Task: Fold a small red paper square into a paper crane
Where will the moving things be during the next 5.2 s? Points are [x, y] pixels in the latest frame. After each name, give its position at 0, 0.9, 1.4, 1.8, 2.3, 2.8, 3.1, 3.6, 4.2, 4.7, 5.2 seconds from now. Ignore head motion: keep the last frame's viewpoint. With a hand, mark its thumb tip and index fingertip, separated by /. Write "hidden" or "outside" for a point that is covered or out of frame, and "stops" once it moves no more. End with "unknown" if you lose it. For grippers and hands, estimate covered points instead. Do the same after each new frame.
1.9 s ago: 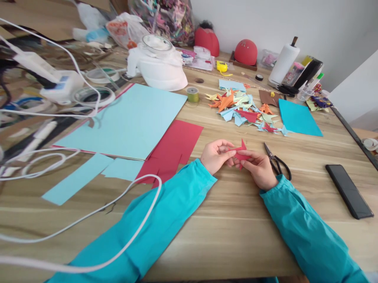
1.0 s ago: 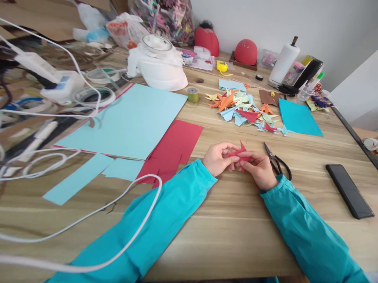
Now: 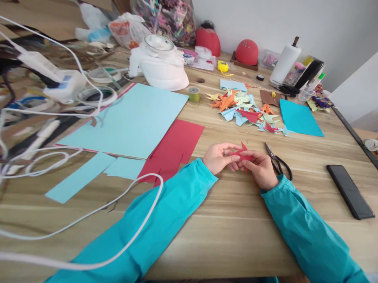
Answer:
small red folded origami paper: [244, 154] [244, 152] [246, 151] [244, 153] [241, 154] [240, 149] [238, 149] [240, 147] [241, 150] stops
left hand: [245, 158]/[243, 150] [245, 166]/[246, 145] [246, 160]/[246, 157] [244, 152]/[244, 154] [241, 156]/[238, 144] [241, 154]/[240, 151] [242, 158]/[241, 150] [243, 157]/[241, 153] [243, 154]/[241, 156] [244, 154]/[241, 156] [241, 152]/[242, 147]
right hand: [241, 161]/[239, 155] [248, 155]/[247, 148] [247, 156]/[248, 152] [243, 160]/[244, 152] [242, 162]/[243, 146] [246, 156]/[247, 146] [241, 162]/[242, 154] [244, 156]/[244, 156] [245, 153]/[248, 158] stops

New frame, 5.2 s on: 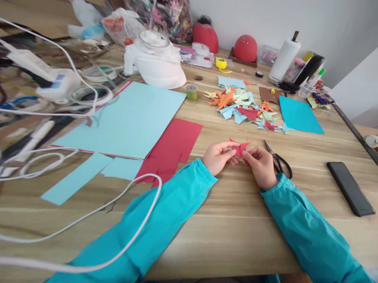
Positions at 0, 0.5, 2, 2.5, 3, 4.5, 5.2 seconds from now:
left hand: [240, 150]/[241, 146] [243, 153]/[242, 148] [243, 158]/[240, 148] [243, 157]/[240, 144] [241, 159]/[242, 147] [242, 159]/[240, 141] [240, 153]/[235, 137]
right hand: [242, 151]/[247, 156] [242, 151]/[247, 157] [240, 157]/[246, 150] [241, 156]/[247, 148] [239, 159]/[243, 149] [240, 160]/[244, 149] [247, 152]/[250, 151]

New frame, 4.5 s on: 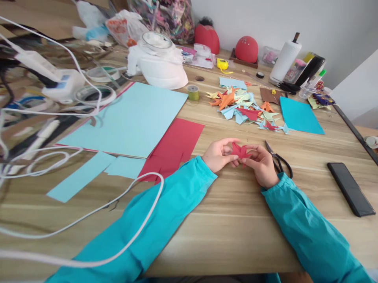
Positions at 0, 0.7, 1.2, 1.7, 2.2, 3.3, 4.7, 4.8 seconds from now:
right hand: [241, 160]/[245, 149] [248, 152]/[251, 151] [240, 158]/[238, 161] [242, 160]/[239, 166] [239, 160]/[238, 164] [245, 160]/[239, 165] [241, 158]/[243, 155] [242, 158]/[244, 152]

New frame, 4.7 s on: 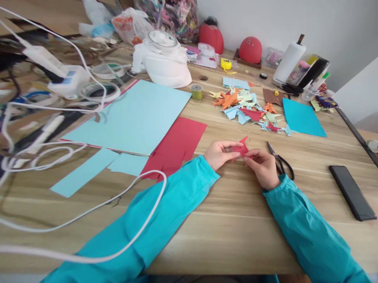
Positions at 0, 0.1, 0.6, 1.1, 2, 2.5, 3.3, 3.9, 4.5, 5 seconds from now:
left hand: [244, 155]/[244, 145] [243, 155]/[244, 146] [245, 157]/[245, 148] [247, 155]/[245, 151] [244, 154]/[242, 153] [244, 156]/[242, 155] [247, 154]/[241, 150] stops

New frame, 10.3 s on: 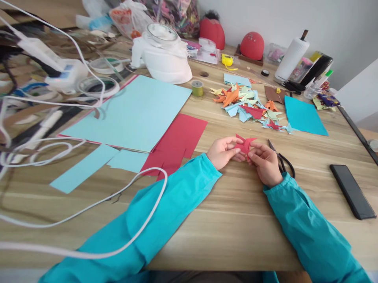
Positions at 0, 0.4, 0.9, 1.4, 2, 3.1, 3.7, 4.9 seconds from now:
left hand: [246, 151]/[244, 143] [247, 152]/[243, 143] [246, 155]/[243, 142] [244, 148]/[243, 143] [245, 152]/[243, 144] [239, 144]/[236, 137] [240, 145]/[235, 140] [249, 157]/[247, 152]
right hand: [249, 154]/[250, 145] [250, 153]/[251, 146] [245, 155]/[245, 151] [245, 155]/[245, 152] [244, 153]/[245, 157] [254, 148]/[256, 140] [247, 153]/[250, 137] [246, 155]/[247, 151]

